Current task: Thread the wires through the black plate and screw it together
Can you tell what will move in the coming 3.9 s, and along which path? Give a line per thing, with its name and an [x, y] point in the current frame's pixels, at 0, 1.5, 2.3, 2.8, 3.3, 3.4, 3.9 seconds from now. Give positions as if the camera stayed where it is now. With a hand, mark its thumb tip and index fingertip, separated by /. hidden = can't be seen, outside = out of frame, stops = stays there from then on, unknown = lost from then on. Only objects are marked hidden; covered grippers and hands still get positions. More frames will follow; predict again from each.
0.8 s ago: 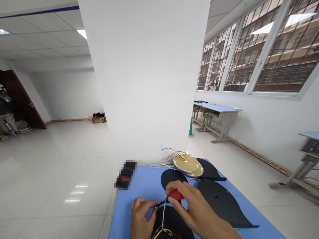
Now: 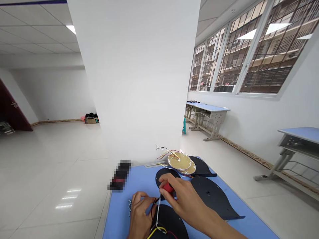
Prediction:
red and black screwdriver: [167, 189] [158, 190] [161, 195] [162, 194] [160, 193] [162, 194] [161, 192]
left hand: [154, 202]/[157, 199] [158, 210]/[161, 199] [158, 207]/[162, 203] [158, 209]/[163, 203] [160, 208]/[163, 205] [160, 208]/[162, 204] [157, 210]/[162, 204]
right hand: [163, 189]/[159, 186] [156, 189]/[154, 187] [157, 198]/[156, 194] [158, 195]/[159, 192] [157, 195]/[159, 193] [158, 197]/[157, 192] [159, 190]/[159, 190]

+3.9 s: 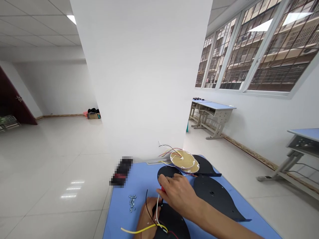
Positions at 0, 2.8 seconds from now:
red and black screwdriver: [163, 190] [221, 221]
left hand: [158, 207]/[163, 201] [180, 211]/[185, 210]
right hand: [161, 188]/[161, 188] [210, 214]/[209, 217]

